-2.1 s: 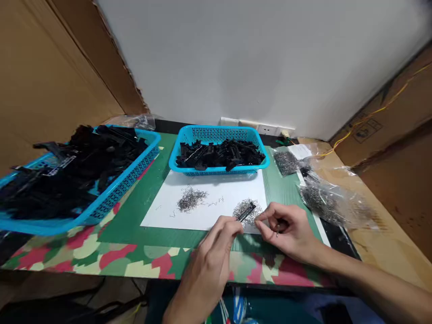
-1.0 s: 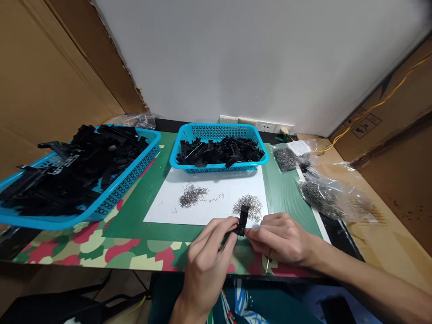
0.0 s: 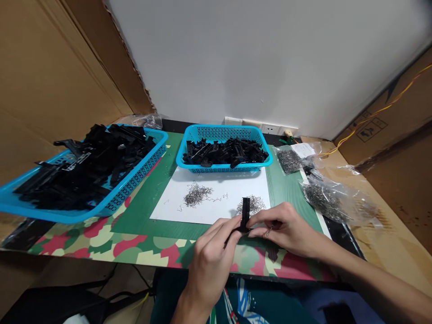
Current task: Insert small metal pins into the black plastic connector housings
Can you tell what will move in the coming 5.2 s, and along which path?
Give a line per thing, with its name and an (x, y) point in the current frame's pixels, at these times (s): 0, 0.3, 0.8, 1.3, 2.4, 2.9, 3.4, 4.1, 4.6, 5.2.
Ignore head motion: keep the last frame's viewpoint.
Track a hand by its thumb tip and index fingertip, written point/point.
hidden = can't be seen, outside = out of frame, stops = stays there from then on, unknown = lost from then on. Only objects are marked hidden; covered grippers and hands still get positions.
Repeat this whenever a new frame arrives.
black plastic connector housing: (245, 216) (239, 214) (243, 215) (243, 217) (242, 216) (245, 222) (248, 226) (248, 229) (246, 228) (251, 226)
thin metal rod tool: (269, 231) (268, 237) (268, 246) (270, 249) hidden hidden hidden (259, 202) (258, 209) hidden
left hand: (234, 229)/(245, 218) (234, 224)/(240, 211) (231, 228)/(240, 216) (231, 229)/(239, 216) (235, 224)/(236, 217) (240, 228)/(243, 222) (243, 230)/(248, 221) (242, 232)/(251, 227) (241, 231)/(250, 233) (244, 231)/(247, 227)
right hand: (249, 235)/(247, 233) (250, 232)/(239, 217) (254, 228)/(247, 231) (255, 235)/(248, 239) (262, 211)/(248, 207) (266, 201)/(264, 201) (252, 213)/(255, 215) (249, 215)/(252, 221) (248, 218)/(251, 228) (270, 184)/(266, 189)

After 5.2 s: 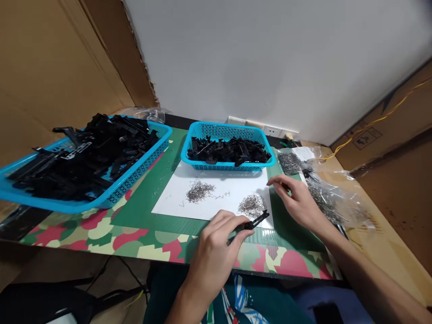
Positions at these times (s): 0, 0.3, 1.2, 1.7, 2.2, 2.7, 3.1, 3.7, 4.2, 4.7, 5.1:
black plastic connector housing: (254, 222) (244, 207) (237, 200) (237, 198) (237, 199) (243, 203) (233, 196) (238, 199) stops
thin metal rod tool: hidden hidden hidden hidden hidden hidden (268, 225) (261, 235) (257, 236) (257, 233) (254, 233)
left hand: (247, 227)/(251, 223) (240, 218)/(238, 214) (240, 217)/(245, 205) (238, 217)/(247, 211) (238, 218)/(244, 215) (242, 220)/(248, 220) (232, 215)/(239, 211) (236, 217)/(244, 215) stops
right hand: (273, 183)/(268, 188) (262, 194)/(261, 195) (264, 193)/(266, 197) (260, 188)/(258, 187) (258, 187)/(261, 192) (247, 215)/(251, 219) (258, 234)/(258, 235) (259, 233)/(255, 245) (254, 240)/(255, 245) (255, 236)/(253, 239) (252, 239)/(256, 243)

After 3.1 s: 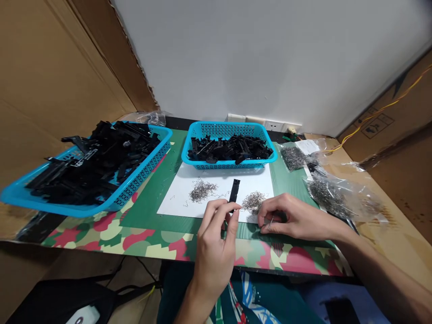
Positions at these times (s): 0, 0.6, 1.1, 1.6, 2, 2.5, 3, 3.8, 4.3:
black plastic connector housing: (234, 194) (239, 197) (240, 199) (241, 198) (240, 198) (253, 207) (248, 203) (252, 218) (253, 219)
thin metal rod tool: (271, 222) (264, 232) (260, 233) (260, 231) (257, 230) (263, 222) (262, 214) (272, 206) (268, 207)
left hand: (233, 213)/(240, 209) (238, 215)/(245, 212) (240, 217)/(247, 214) (240, 217)/(247, 214) (240, 217)/(247, 214) (250, 226)/(257, 229) (245, 222)/(251, 226) (255, 226)/(260, 214) (256, 227)/(259, 214)
right hand: (260, 231)/(261, 232) (262, 230)/(258, 242) (257, 237)/(258, 242) (258, 233)/(256, 236) (255, 236)/(259, 240) (256, 228)/(258, 223) (257, 218)/(258, 219) (275, 213)/(273, 215) (268, 210)/(268, 214)

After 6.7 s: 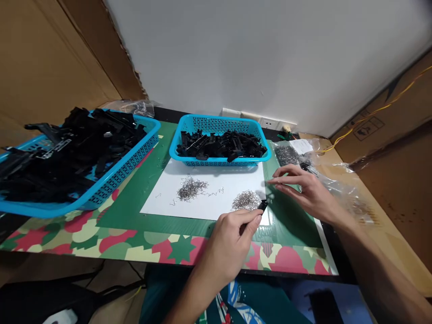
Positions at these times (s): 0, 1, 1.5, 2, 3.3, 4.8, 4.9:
black plastic connector housing: (259, 209) (261, 209) (261, 208) (231, 167) hidden hidden hidden
thin metal rod tool: hidden (277, 185) (285, 179) (294, 172) (287, 179) (268, 203) (267, 206)
left hand: (262, 215)/(271, 212) (263, 215)/(269, 210) (263, 214)/(266, 214) (235, 179)/(228, 167) (136, 137)/(131, 138) (259, 209)/(260, 210) (256, 207)/(256, 214)
right hand: (277, 185)/(269, 186) (267, 190)/(271, 200) (269, 188)/(271, 198) (284, 176)/(284, 187) (281, 185)/(274, 191) (261, 202)/(262, 207) (259, 206)/(260, 211)

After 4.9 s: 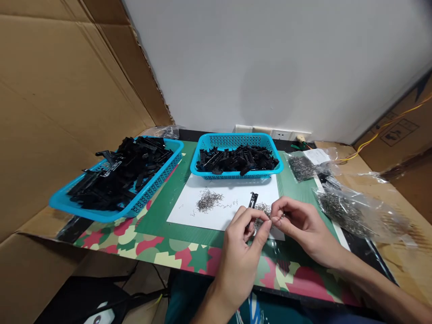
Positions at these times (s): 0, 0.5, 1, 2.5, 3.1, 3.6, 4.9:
black plastic connector housing: (252, 204) (249, 203) (252, 206) (278, 218) stops
thin metal rod tool: (280, 218) (274, 216) (278, 233) (284, 215) (284, 220) (283, 216) hidden
left hand: (269, 218)/(270, 225) (262, 216)/(266, 228) (256, 222)/(266, 228) (281, 228)/(282, 218) stops
right hand: (272, 217)/(273, 222) (273, 220)/(269, 219) (275, 225)/(268, 231) (288, 214)/(285, 220) (288, 214)/(290, 225) (287, 213)/(285, 222) (292, 196)/(284, 196)

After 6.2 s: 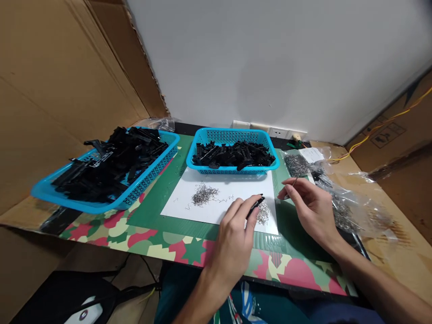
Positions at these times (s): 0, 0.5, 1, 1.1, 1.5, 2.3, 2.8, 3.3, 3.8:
black plastic connector housing: (254, 206) (225, 200) (226, 202) (224, 199) (218, 192) (204, 191) (229, 194) (252, 200) (254, 201)
left hand: (255, 209)/(262, 197) (221, 210)/(234, 197) (226, 213)/(235, 201) (226, 209)/(234, 201) (221, 204)/(227, 204) (211, 197)/(214, 200) (240, 209)/(244, 199) (264, 213)/(270, 203) (264, 220)/(265, 222)
right hand: (286, 186)/(283, 187) (274, 192)/(268, 193) (272, 195)/(266, 197) (271, 195)/(265, 198) (272, 196)/(265, 199) (271, 196)/(264, 199) (263, 207)/(259, 207) (266, 208)/(266, 216) (271, 231)/(273, 237)

